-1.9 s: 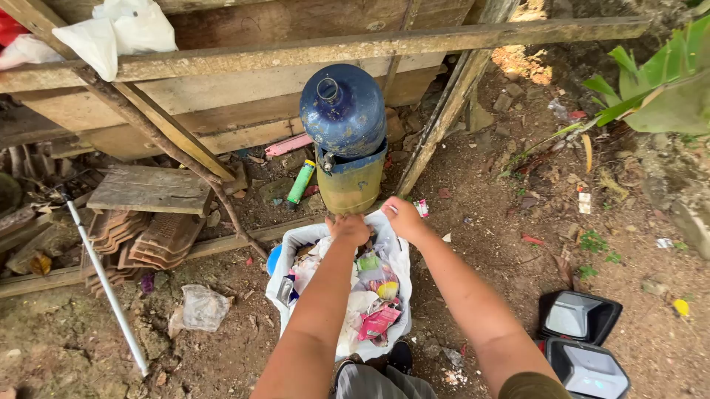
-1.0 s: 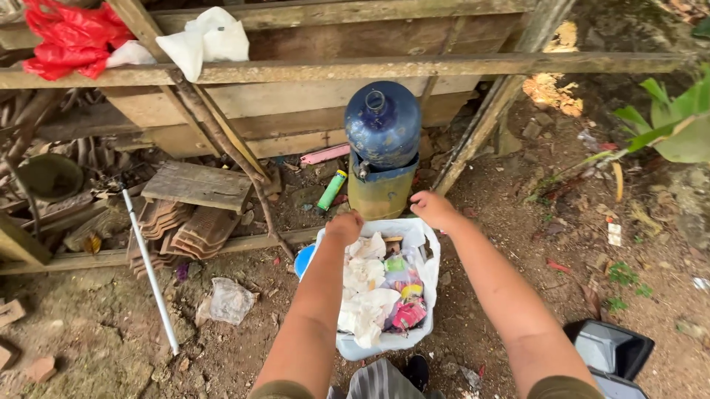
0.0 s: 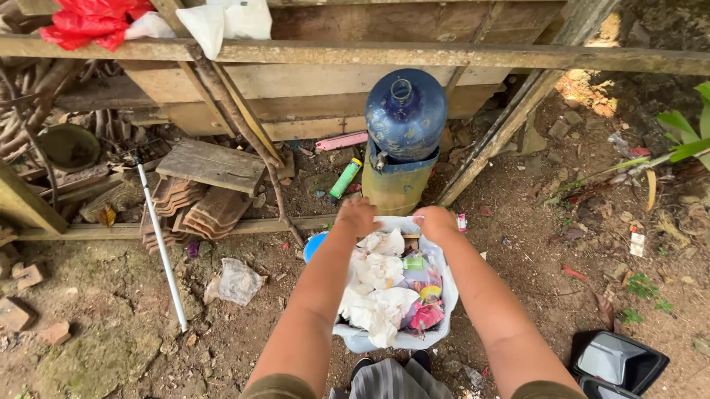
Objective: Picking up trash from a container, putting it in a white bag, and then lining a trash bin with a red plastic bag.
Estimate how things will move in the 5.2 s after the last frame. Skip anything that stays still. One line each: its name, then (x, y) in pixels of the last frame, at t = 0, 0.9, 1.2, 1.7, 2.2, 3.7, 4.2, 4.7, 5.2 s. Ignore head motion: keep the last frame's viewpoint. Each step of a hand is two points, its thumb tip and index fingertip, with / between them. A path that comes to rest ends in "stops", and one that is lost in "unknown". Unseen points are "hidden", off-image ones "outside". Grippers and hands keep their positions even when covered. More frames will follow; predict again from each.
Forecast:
white plastic trash bag: (390, 283) (392, 279) (388, 279) (384, 278) (386, 275) (403, 271) (394, 274) (391, 271) (396, 257)
left hand: (381, 227)/(372, 214) (352, 225)/(350, 211) (350, 221)/(345, 210) (345, 212)/(341, 209) (347, 220)/(343, 219) (362, 279)/(354, 275) (345, 287)/(330, 278) (339, 283)/(328, 277) (349, 266)/(340, 272)
right hand: (414, 219)/(414, 217) (419, 226)/(416, 220) (373, 225)/(371, 209) (366, 215)/(367, 216) (369, 214)/(368, 213) (382, 250)/(378, 232) (380, 277)/(374, 259) (376, 292)/(369, 277) (363, 289)/(359, 272)

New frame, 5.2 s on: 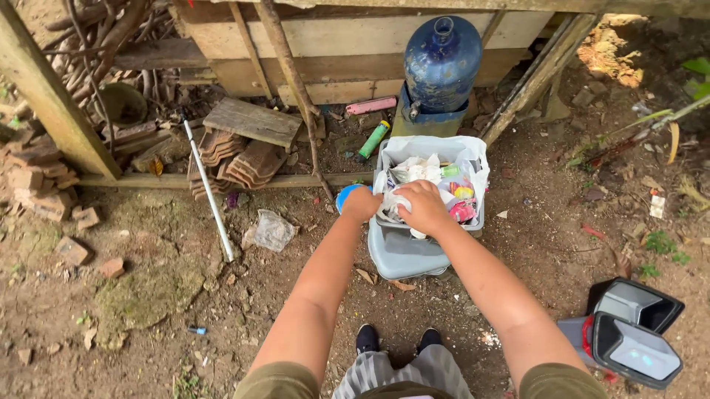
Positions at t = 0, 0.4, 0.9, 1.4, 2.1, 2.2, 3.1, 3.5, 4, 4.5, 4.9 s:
white plastic trash bag: (430, 184) (420, 180) (414, 180) (406, 179) (422, 161) (423, 158) (434, 171) (440, 169) (446, 169) (447, 170) (454, 165)
left hand: (382, 196)/(372, 205) (368, 198)/(359, 175) (397, 203)/(389, 161) (426, 241)/(431, 215) (446, 183)/(445, 180) (441, 170)/(443, 160) (387, 160)/(377, 163) (398, 150)/(387, 154) (401, 145)/(394, 149) (412, 124)/(410, 137) (418, 111)/(414, 124)
right hand: (399, 209)/(396, 194) (439, 192)/(436, 178) (470, 207)/(465, 193) (472, 208)/(470, 193) (474, 185)/(469, 170) (475, 178)/(470, 162) (480, 157)/(479, 151) (481, 144)/(481, 135) (496, 136)/(495, 129) (505, 122)/(500, 116) (519, 114)/(515, 104)

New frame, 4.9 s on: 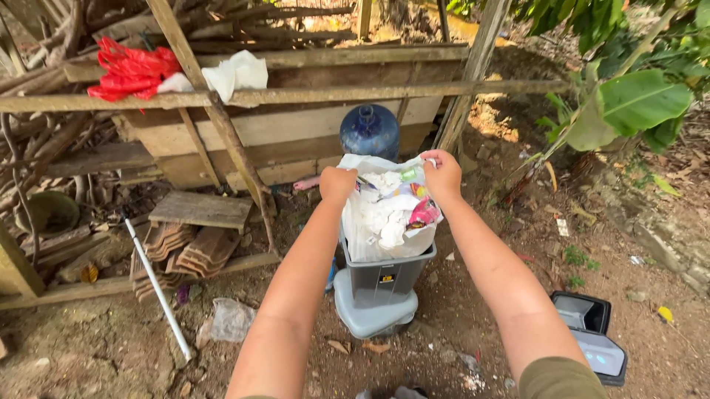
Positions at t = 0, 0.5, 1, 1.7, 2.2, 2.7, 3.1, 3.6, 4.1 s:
white plastic trash bag: (390, 208) (394, 203) (407, 197) (479, 240) (603, 351) outside outside outside outside
left hand: (353, 172)/(352, 182) (353, 154)/(350, 155) (367, 127)/(366, 129) (457, 116)/(451, 110) (626, 231)/(632, 219) outside outside outside unknown
right hand: (427, 162)/(422, 156) (439, 144)/(434, 138) (468, 118)/(463, 111) (604, 147)/(603, 141) outside outside unknown

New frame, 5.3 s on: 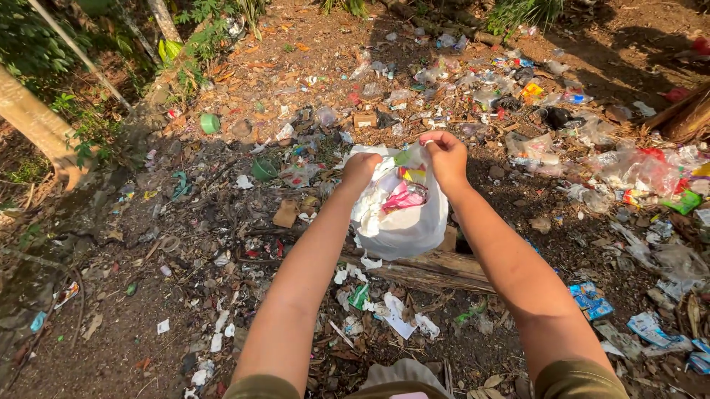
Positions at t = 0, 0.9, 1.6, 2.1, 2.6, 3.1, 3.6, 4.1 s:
white plastic trash bag: (402, 204) (399, 216) (376, 197) (384, 188) (379, 180) (405, 173) (401, 174) (390, 162)
left hand: (380, 157)/(381, 162) (404, 150)/(399, 147) (381, 118)/(376, 120) (392, 98)/(389, 100) (353, 104)/(345, 100) (370, 112)/(364, 113) (413, 139)/(407, 121) (410, 160)/(392, 148)
right hand: (427, 142)/(422, 138) (411, 144)/(408, 136) (421, 205)/(428, 179) (429, 186)/(435, 175) (439, 162)/(440, 162) (430, 123)/(430, 122) (420, 122)/(418, 118) (403, 111)/(402, 113)

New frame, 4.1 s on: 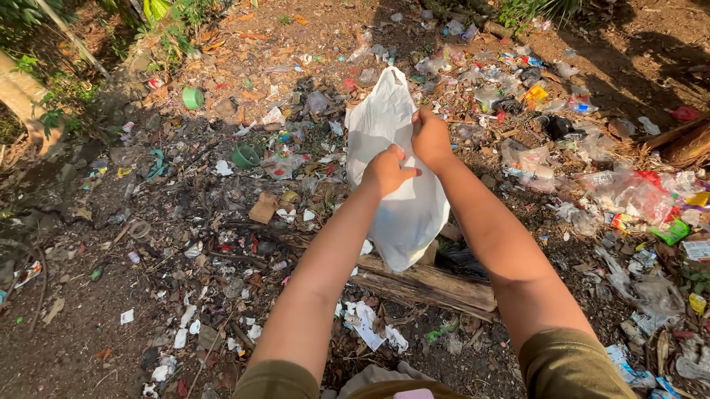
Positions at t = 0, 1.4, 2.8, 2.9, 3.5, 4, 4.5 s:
white plastic trash bag: (397, 175) (381, 186) (371, 173) (365, 168) (376, 175) (384, 174) (387, 147)
left hand: (420, 176)/(400, 158) (356, 143)/(348, 131) (387, 118)/(374, 108) (377, 113)/(365, 105) (367, 116)/(359, 105) (360, 117)/(355, 112) (355, 109)/(351, 103)
right hand: (417, 118)/(415, 119) (416, 124)/(412, 120) (418, 171)/(429, 171) (416, 164)/(426, 164) (427, 131)/(433, 138) (428, 113)/(433, 122) (427, 95)/(429, 103)

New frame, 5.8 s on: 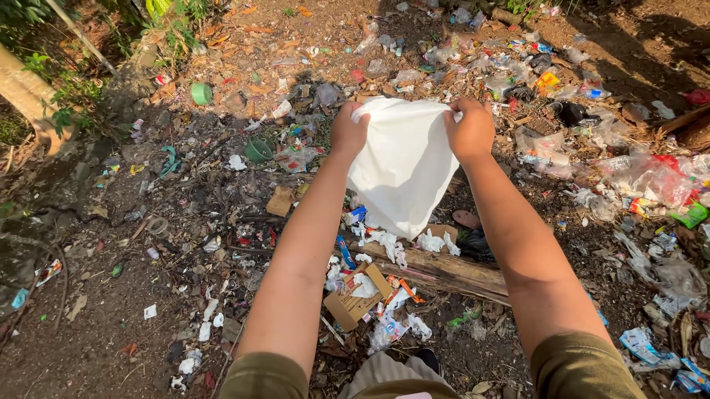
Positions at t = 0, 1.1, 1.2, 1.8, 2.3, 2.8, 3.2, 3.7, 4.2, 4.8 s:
white plastic trash bag: (402, 162) (428, 193) (435, 199) (494, 277) (559, 268) (513, 271) (518, 295) (537, 275) (537, 275) hidden
left hand: (369, 115)/(360, 107) (383, 158)/(386, 152) (394, 153)/(399, 145) (470, 207)/(472, 190) (483, 265)/(502, 243) (439, 292)/(450, 291) (490, 247)/(498, 230) (475, 144)/(482, 104) (330, 173)/(311, 123) outside
right hand: (446, 111)/(452, 109) (493, 179)/(499, 178) (501, 181)/(506, 178) (579, 260)/(571, 245) (584, 322)/(582, 311) (519, 351)/(530, 354) (553, 288)/(566, 276) (537, 168)/(553, 126) (388, 151)/(384, 103) outside

